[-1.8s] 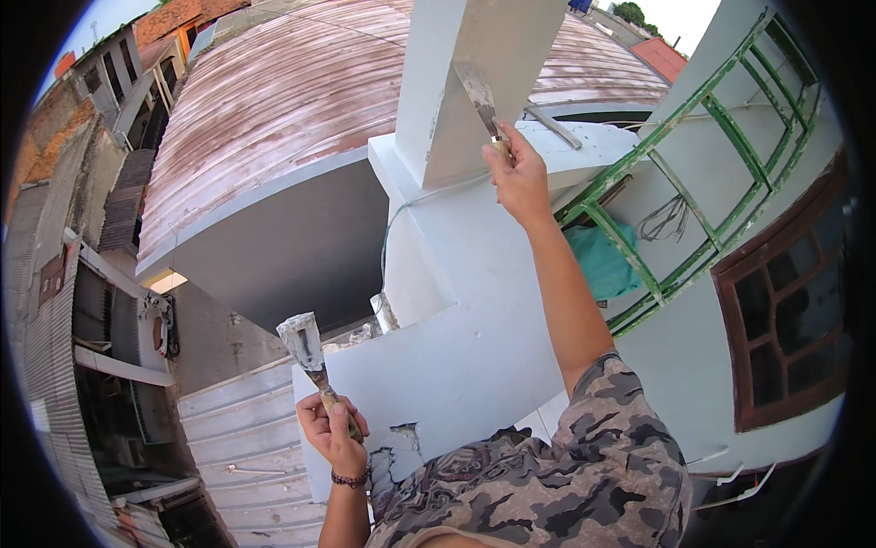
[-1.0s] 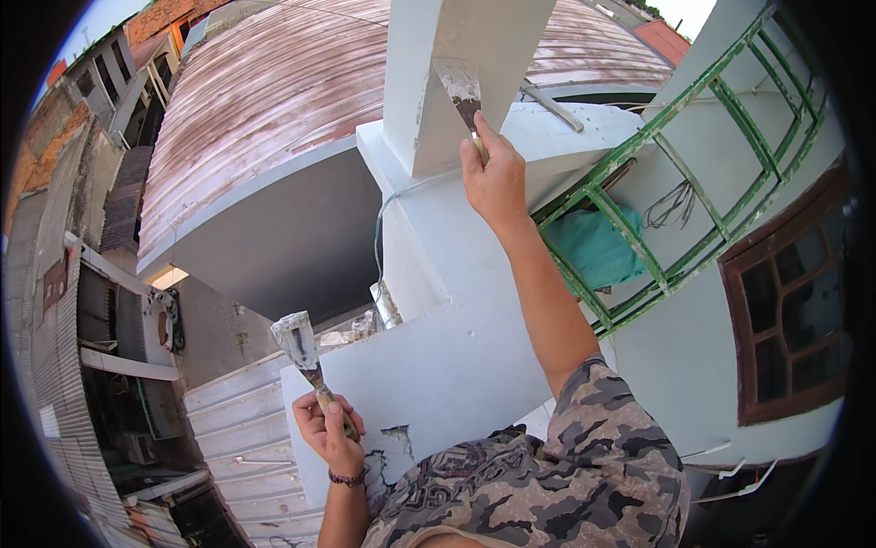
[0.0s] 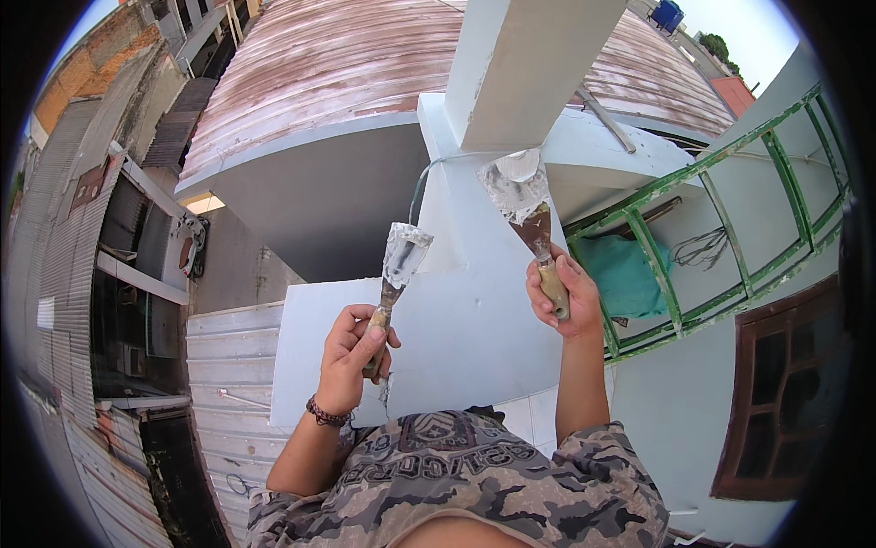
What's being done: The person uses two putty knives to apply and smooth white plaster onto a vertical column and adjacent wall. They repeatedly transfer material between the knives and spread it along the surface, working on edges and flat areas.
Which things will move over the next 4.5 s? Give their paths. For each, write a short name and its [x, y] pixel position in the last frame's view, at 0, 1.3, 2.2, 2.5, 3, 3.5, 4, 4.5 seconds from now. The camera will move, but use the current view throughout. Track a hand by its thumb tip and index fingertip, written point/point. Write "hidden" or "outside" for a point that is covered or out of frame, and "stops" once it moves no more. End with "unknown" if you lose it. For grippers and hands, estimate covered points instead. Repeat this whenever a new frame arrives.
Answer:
narrow putty knife: [390, 293] [568, 472] [587, 505] [586, 509] [590, 512] [592, 513] [593, 507] [611, 493]
wide putty knife: [535, 233] [642, 464] [628, 496] [627, 497] [648, 495] [638, 508] [649, 495] [639, 490]
left hand: [377, 325]/[381, 317] [554, 497]/[542, 487] [567, 529]/[560, 515] [567, 531]/[559, 521] [564, 535]/[556, 527] [576, 532]/[560, 526] [569, 531]/[555, 526] [593, 513]/[579, 507]
right hand: [568, 259]/[530, 241] [636, 491]/[631, 464] [612, 522]/[620, 500] [612, 518]/[628, 502] [638, 522]/[638, 493] [624, 535]/[627, 512] [635, 523]/[641, 497] [623, 518]/[632, 494]

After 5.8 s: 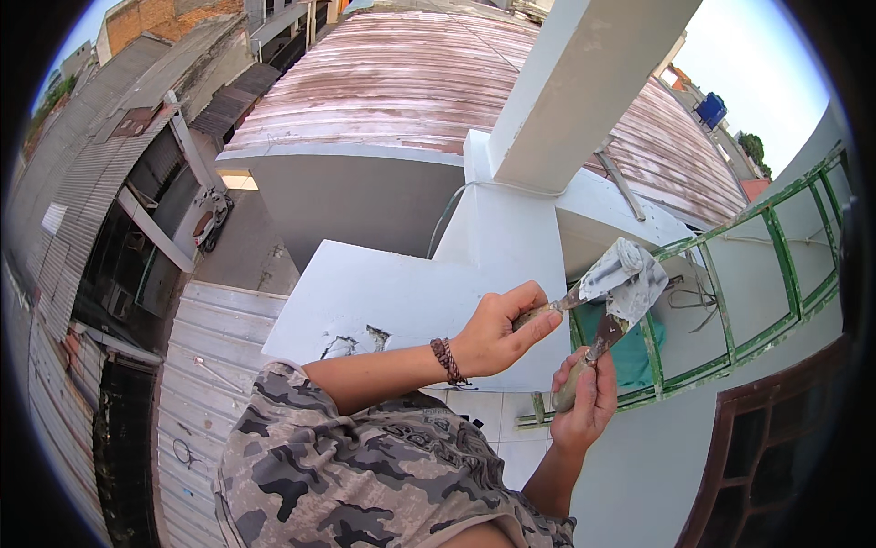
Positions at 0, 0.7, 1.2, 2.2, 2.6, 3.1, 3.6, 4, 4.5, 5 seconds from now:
narrow putty knife: [575, 295] [472, 309] [541, 443] [533, 376] [489, 273] [465, 182] [496, 124] [496, 140] [505, 143] [511, 139]
wide putty knife: [610, 329] [550, 331] [585, 469] [567, 451] [548, 349] [539, 309] [556, 306] stops
left hand: [554, 318]/[539, 321] [454, 335]/[439, 339] [519, 465]/[501, 455] [527, 400]/[515, 391] [484, 303]/[484, 301] [453, 208]/[457, 214] [488, 136]/[487, 130] [490, 158]/[485, 150] [498, 157]/[493, 150] [504, 156]/[501, 159]
right hand: [591, 370]/[585, 340] [550, 376]/[540, 339] [559, 507]/[569, 476] [562, 484]/[557, 458] [552, 388]/[546, 360] [542, 337]/[539, 322] [559, 328]/[559, 317] stops

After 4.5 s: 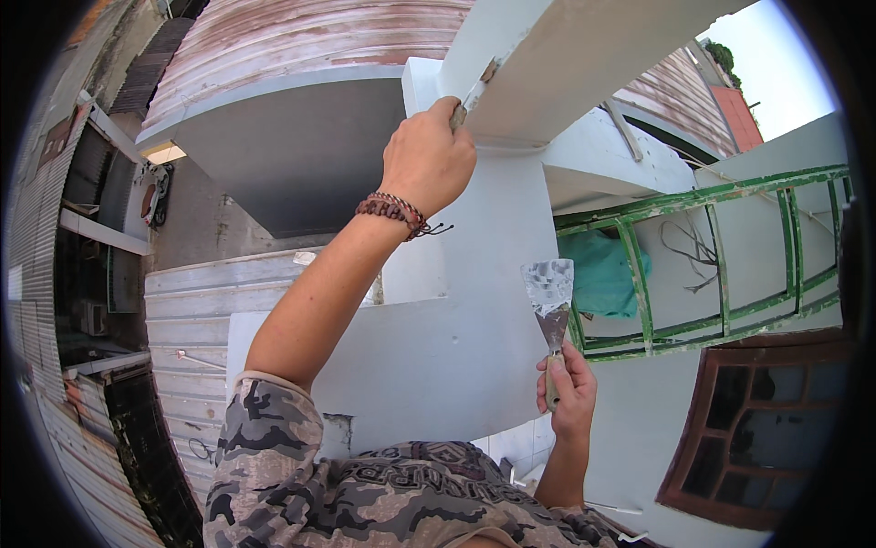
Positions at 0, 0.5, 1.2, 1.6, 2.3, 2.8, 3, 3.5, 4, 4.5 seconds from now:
narrow putty knife: [471, 99] [481, 91] [498, 131] [445, 76] [467, 83] [426, 169] [388, 214] [458, 79] [465, 84] [446, 150]
wide putty knife: [553, 326] [558, 328] [563, 333] [564, 334] [570, 336] [554, 323] [517, 324] [551, 344] [558, 342] [565, 340]
left hand: [461, 128]/[450, 108] [472, 126]/[465, 125] [483, 158]/[474, 140] [429, 91]/[433, 82] [450, 101]/[448, 90] [401, 208]/[417, 182] [370, 253]/[385, 226] [446, 93]/[439, 84] [450, 95]/[447, 88] [415, 174]/[431, 166]
right hand: [555, 363]/[554, 338] [560, 365]/[558, 341] [564, 369]/[563, 344] [566, 369]/[565, 345] [569, 371]/[571, 346] [560, 370]/[554, 337] [532, 372]/[522, 336] [553, 380]/[553, 353] unknown

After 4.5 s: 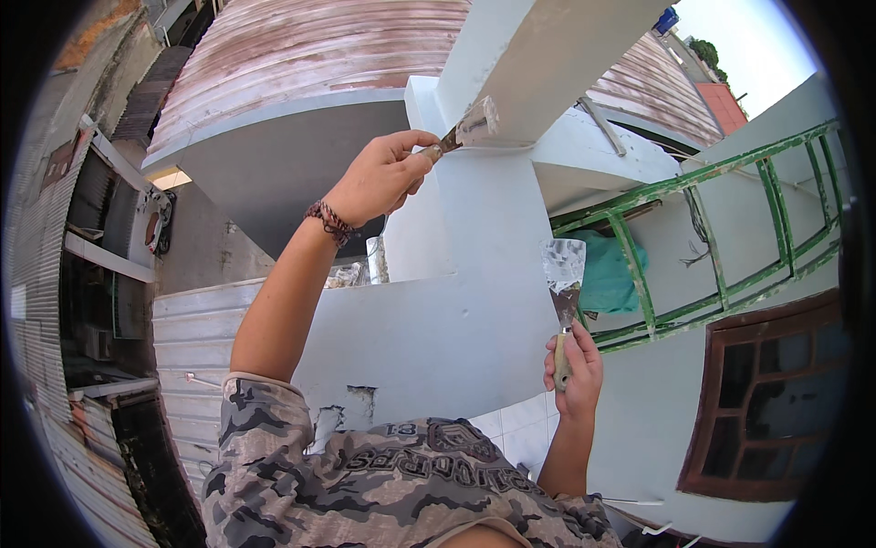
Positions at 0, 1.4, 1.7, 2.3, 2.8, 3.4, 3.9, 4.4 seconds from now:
narrow putty knife: [450, 141] [413, 253] [409, 269] [378, 267] [363, 290] [343, 250] [340, 230] [323, 225]
wide putty knife: [565, 306] [464, 330] [461, 328] [484, 328] [498, 351] [521, 355] [584, 180] [521, 148]
left hand: [428, 159]/[438, 156] [408, 303]/[405, 264] [405, 317]/[396, 278] [352, 310]/[360, 276] [311, 286]/[336, 276] [305, 263]/[322, 244] [330, 264]/[337, 239] [313, 260]/[319, 233]
right hand: [568, 339]/[563, 318] [487, 377]/[468, 346] [484, 374]/[462, 346] [522, 372]/[493, 345] [536, 393]/[508, 365] [542, 395]/[509, 366] [616, 230]/[604, 201] [540, 186]/[512, 169]

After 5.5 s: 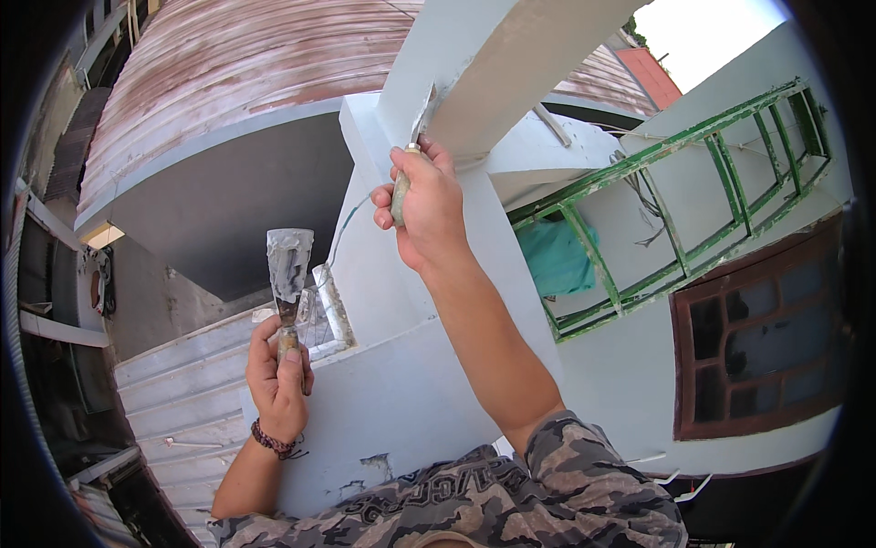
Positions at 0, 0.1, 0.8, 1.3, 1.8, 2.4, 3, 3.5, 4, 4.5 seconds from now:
wide putty knife: [418, 129] [421, 127] [439, 121] [444, 138] [454, 130] [486, 109] [448, 84] [467, 119] [444, 128] [426, 133]
right hand: [399, 151]/[414, 142] [399, 148]/[413, 141] [412, 138]/[414, 138] [438, 161]/[434, 154] [468, 149]/[460, 139] [508, 133]/[492, 119] [446, 100]/[446, 94] [471, 140]/[466, 135] [450, 146]/[449, 138] [432, 151]/[431, 143]

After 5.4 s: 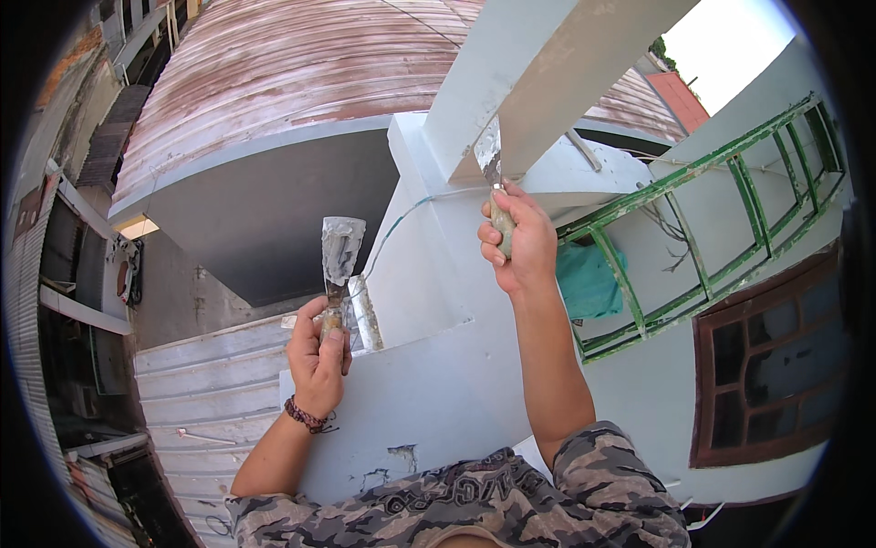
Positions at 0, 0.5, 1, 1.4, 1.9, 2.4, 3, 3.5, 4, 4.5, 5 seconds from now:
narrow putty knife: [335, 290] [336, 290] [330, 290] [332, 290] [334, 289] [335, 289] [334, 286] [327, 280] [324, 280] [311, 283] [306, 295]
wide putty knife: [494, 173] [488, 175] [484, 164] [484, 155] [491, 160] [507, 205] [607, 154] [544, 254] [481, 74] [465, 181] [476, 167]
left hand: [335, 327]/[330, 297] [334, 328]/[330, 297] [331, 328]/[326, 296] [332, 327]/[329, 296] [333, 326]/[330, 296] [333, 326]/[328, 297] [332, 325]/[329, 295] [324, 318]/[326, 290] [324, 317]/[325, 293] [315, 319]/[310, 293] [306, 329]/[301, 300]
right hand: [498, 191]/[495, 178] [497, 194]/[493, 182] [483, 178]/[482, 174] [485, 164]/[483, 160] [494, 174]/[492, 166] [511, 239]/[515, 224] [650, 204]/[646, 186] [564, 227]/[557, 230] [474, 75]/[468, 57] [472, 179]/[461, 177] [479, 167]/[469, 161]

